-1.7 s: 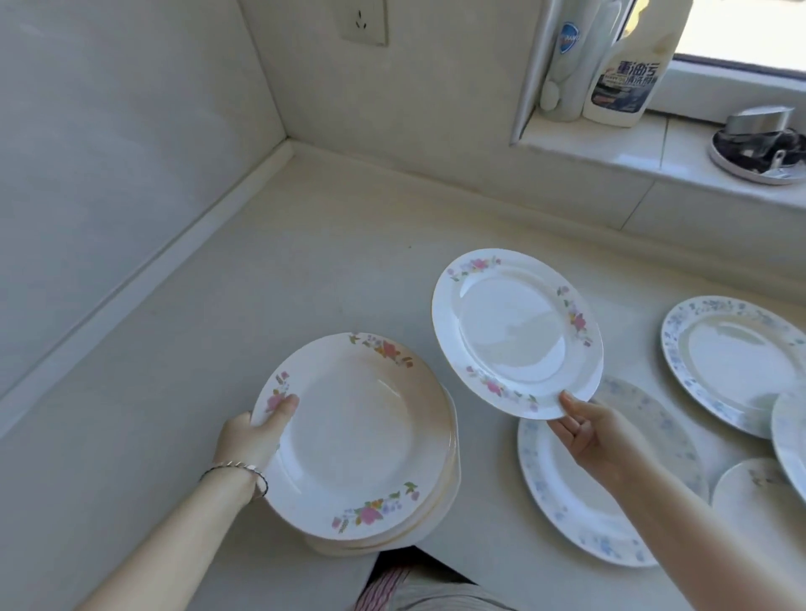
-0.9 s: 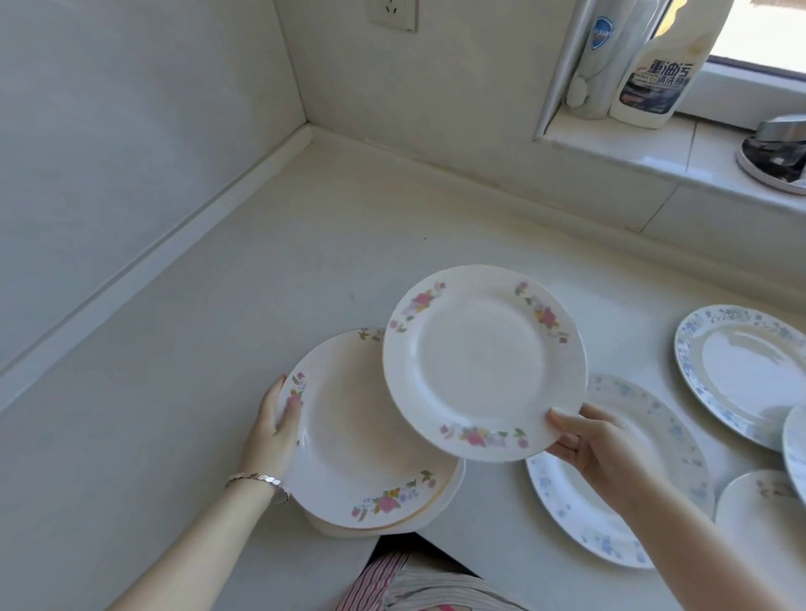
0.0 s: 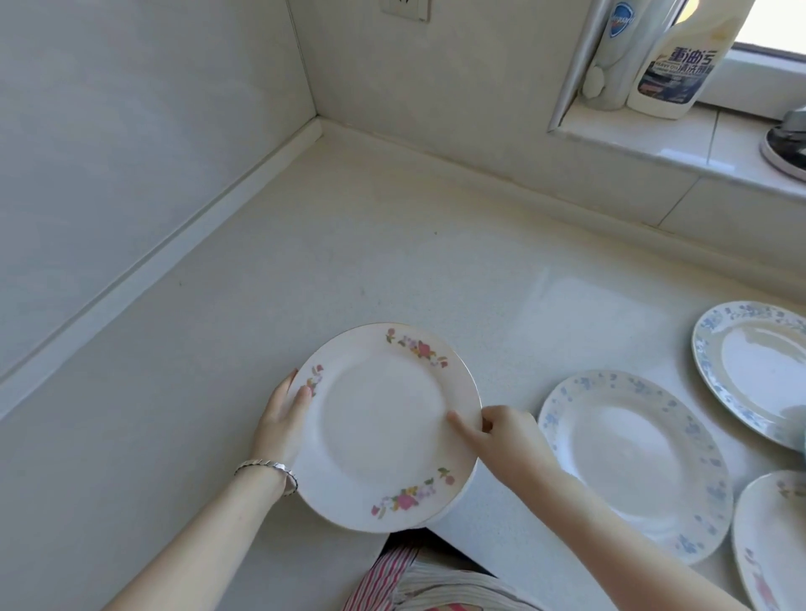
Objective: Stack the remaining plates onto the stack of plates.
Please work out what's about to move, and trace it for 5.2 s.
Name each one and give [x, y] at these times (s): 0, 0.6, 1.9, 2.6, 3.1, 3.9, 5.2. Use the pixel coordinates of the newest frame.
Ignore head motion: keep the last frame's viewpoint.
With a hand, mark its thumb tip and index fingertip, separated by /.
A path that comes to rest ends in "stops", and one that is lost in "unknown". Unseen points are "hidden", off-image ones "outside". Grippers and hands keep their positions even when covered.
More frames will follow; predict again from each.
plate with blue floral rim: [633, 464] [633, 464] [529, 361] [379, 420] [374, 484] stops
plate with blue floral rim: [762, 373] [762, 373] [762, 373] [762, 373] [762, 373] [762, 373] [426, 363]
plate with pale blue floral rim: outside outside outside outside outside outside [644, 311]
left hand: [307, 384]/[308, 370] [307, 383]/[298, 375] [451, 314]/[474, 329] [310, 368]/[279, 411] [496, 364]/[487, 363] [725, 409]/[744, 415] [344, 381]/[352, 366]
right hand: [452, 409]/[490, 443] [514, 439]/[558, 399] [619, 345]/[617, 321] [460, 382]/[475, 351] [551, 413]/[539, 419] outside [656, 377]/[659, 352]

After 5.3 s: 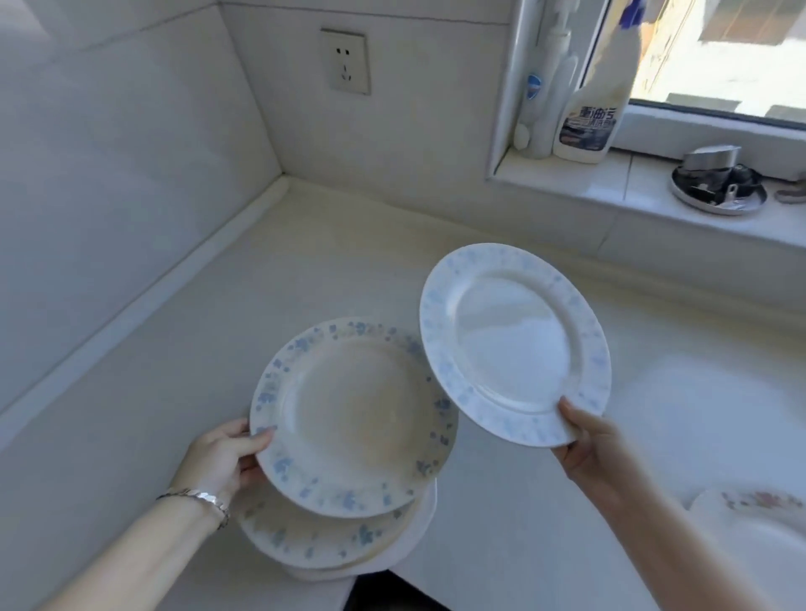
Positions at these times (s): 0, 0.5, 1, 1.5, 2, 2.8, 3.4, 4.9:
plate with blue floral rim: [354, 417] [326, 463] [324, 464] [272, 480] hidden hidden hidden hidden
plate with pale blue floral rim: [515, 344] [426, 357] [429, 379] [370, 441] [324, 457] [336, 458] [323, 426] [323, 426]
deep plate with pink flowers: [758, 544] [758, 544] [758, 544] [758, 544] [758, 544] [758, 544] [758, 544] [699, 487]
left hand: [273, 440]/[281, 425] [236, 453]/[240, 453] [249, 415]/[246, 427] [237, 430]/[251, 407] [235, 419]/[265, 409] [231, 419]/[279, 433] [542, 432]/[546, 442] [595, 406]/[602, 422]
right hand: [550, 400]/[549, 376] [488, 406]/[480, 382] [489, 420]/[481, 404] [446, 438]/[437, 431] [393, 397]/[415, 365] [408, 404]/[386, 419] [585, 475]/[575, 472] outside

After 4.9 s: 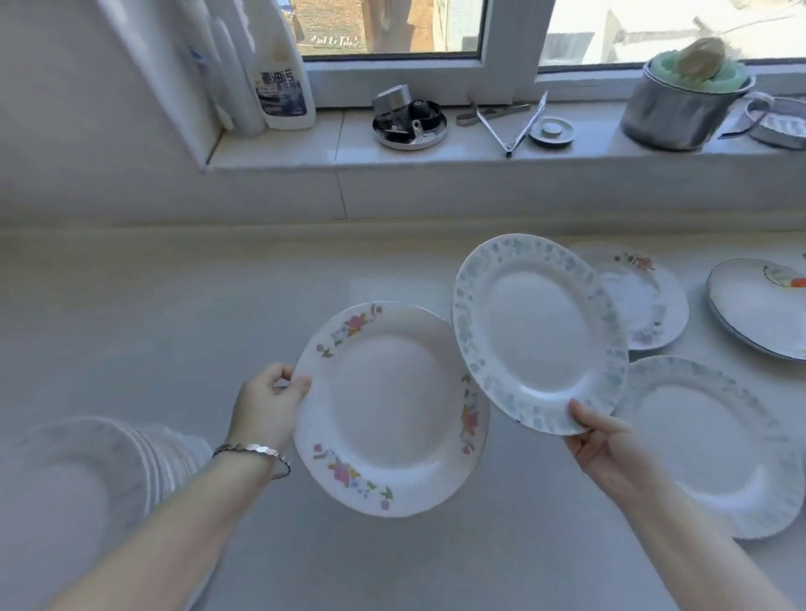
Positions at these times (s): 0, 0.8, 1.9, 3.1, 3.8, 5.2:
deep plate with pink flowers: [390, 409] outside outside hidden hidden hidden
plate with grey-blue leaf rim: [540, 334] [140, 388] [69, 455] [52, 550] [86, 500] [86, 500]
plate with grey-blue leaf rim: [705, 441] hidden hidden hidden hidden [669, 459]
left hand: [306, 374]/[305, 388] outside outside outside outside [581, 364]/[590, 369]
right hand: [563, 401]/[572, 375] [229, 427]/[212, 413] [153, 461]/[131, 449] [109, 449]/[82, 477] [63, 468]/[142, 450] [706, 376]/[748, 399]

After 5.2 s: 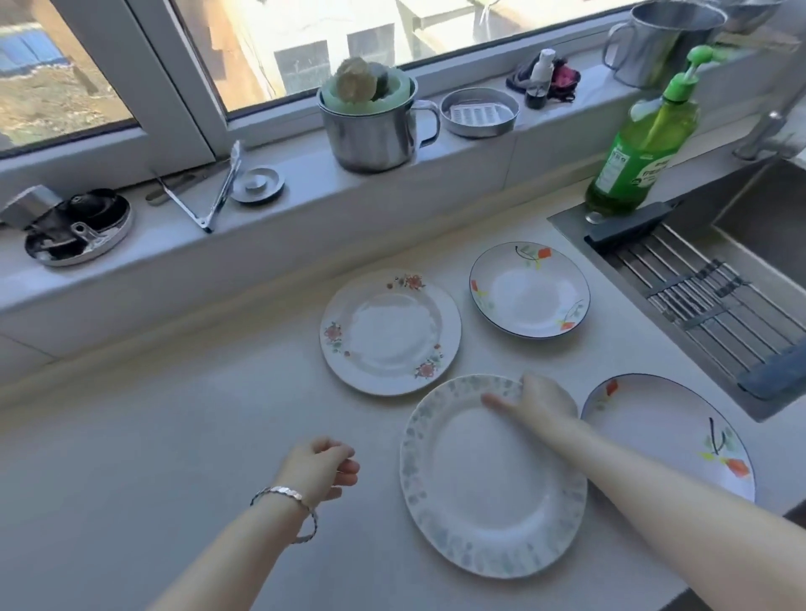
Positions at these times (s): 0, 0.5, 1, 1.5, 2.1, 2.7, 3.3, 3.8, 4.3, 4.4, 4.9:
plate with grey-blue leaf rim: [494, 475] [493, 424] [487, 382] [271, 486] outside outside outside outside outside outside outside
plate with red flowers: [389, 331] [396, 322] [339, 341] outside hidden outside outside outside outside outside hidden
left hand: [347, 450]/[353, 456] [374, 364]/[368, 375] [292, 369]/[295, 365] outside unknown
right hand: [483, 391]/[522, 400] [519, 353]/[549, 382] [529, 344]/[506, 370] [318, 442]/[313, 460] outside outside outside outside outside outside outside

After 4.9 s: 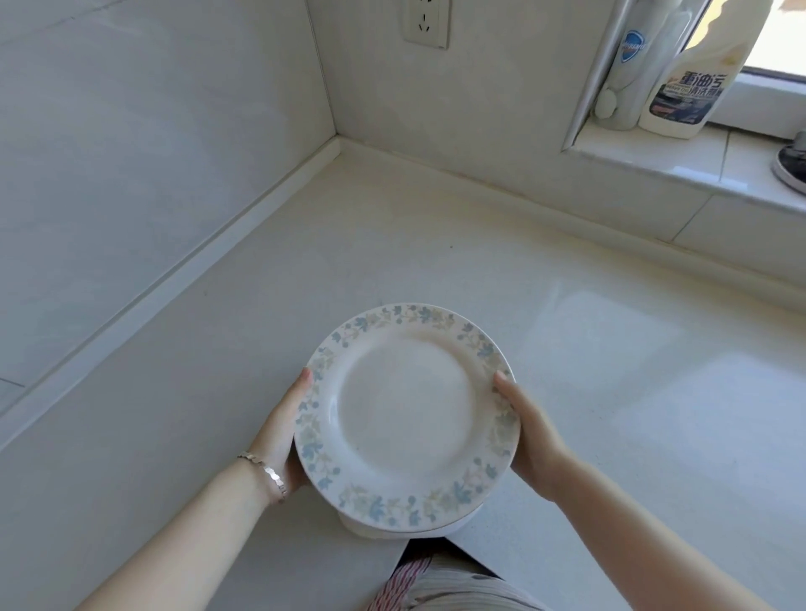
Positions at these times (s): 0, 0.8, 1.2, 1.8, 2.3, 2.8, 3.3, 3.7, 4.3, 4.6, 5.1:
plate with grey-blue leaf rim: [407, 417] [407, 417] [414, 507] stops
navy-rimmed plate with orange tulips: outside outside outside outside outside outside outside outside [471, 370] [399, 392] [393, 395]
navy-rimmed plate with orange tulips: outside outside outside outside outside outside outside outside [685, 346] [613, 337] [587, 342]
left hand: [314, 370]/[353, 386] [312, 354]/[325, 364] [597, 348]/[586, 360] outside outside outside outside outside [387, 372]/[410, 367] [327, 404]/[343, 396] [327, 412]/[331, 435]
right hand: [486, 374]/[468, 373] [497, 390]/[472, 385] [638, 414]/[627, 417] outside outside outside outside outside [716, 356]/[683, 382] [642, 342]/[616, 375] [626, 346]/[607, 368]

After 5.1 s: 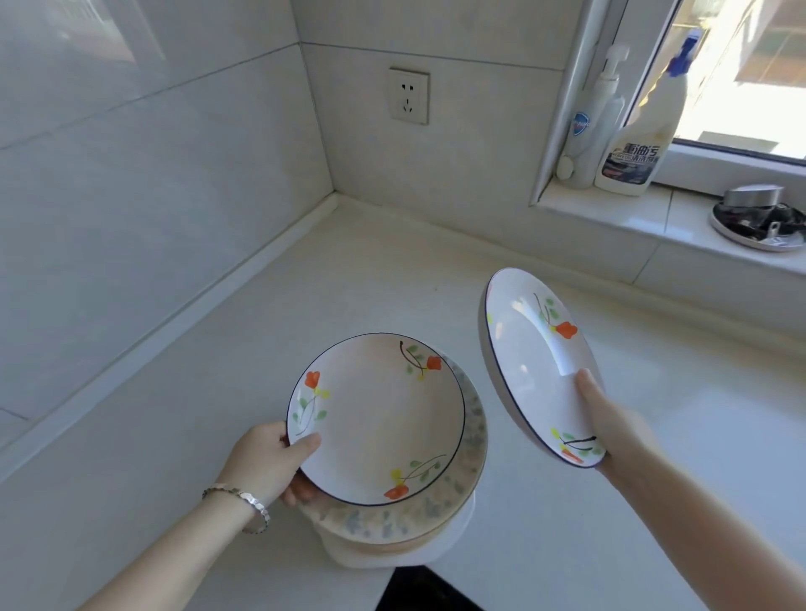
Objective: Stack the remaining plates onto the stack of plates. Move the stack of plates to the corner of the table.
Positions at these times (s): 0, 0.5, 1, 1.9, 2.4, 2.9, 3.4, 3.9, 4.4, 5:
plate with grey-blue leaf rim: [397, 520] [397, 520] [397, 520] [397, 520] [395, 525] [390, 485] [376, 335] [360, 248] [358, 242] [347, 223]
navy-rimmed plate with orange tulips: [375, 418] [342, 450] [348, 495] hidden hidden hidden hidden [366, 242] [363, 234] [351, 215]
navy-rimmed plate with orange tulips: [544, 368] [432, 384] [403, 407] [393, 414] [396, 415] [395, 393] [380, 290] [366, 215] [361, 205] [349, 187]
stack of plates: [393, 498] [393, 498] [393, 498] [393, 498] [388, 458] [384, 413] [369, 293] [355, 227] [353, 223] [343, 212]
left hand: [315, 434]/[317, 454] [302, 416]/[302, 380] [300, 421]/[307, 383] [278, 451]/[314, 484] [281, 466]/[311, 493] [269, 425]/[319, 443] [285, 320]/[309, 334] [287, 244]/[309, 276] [333, 290]/[337, 292] [314, 269]/[316, 273]
right hand: [576, 370]/[566, 392] [491, 347]/[491, 384] [472, 359]/[458, 346] [484, 420]/[476, 444] [477, 440]/[449, 481] [463, 405]/[445, 440] [433, 296]/[416, 333] [408, 234]/[400, 270] [390, 284]/[391, 285] [369, 269]/[388, 256]

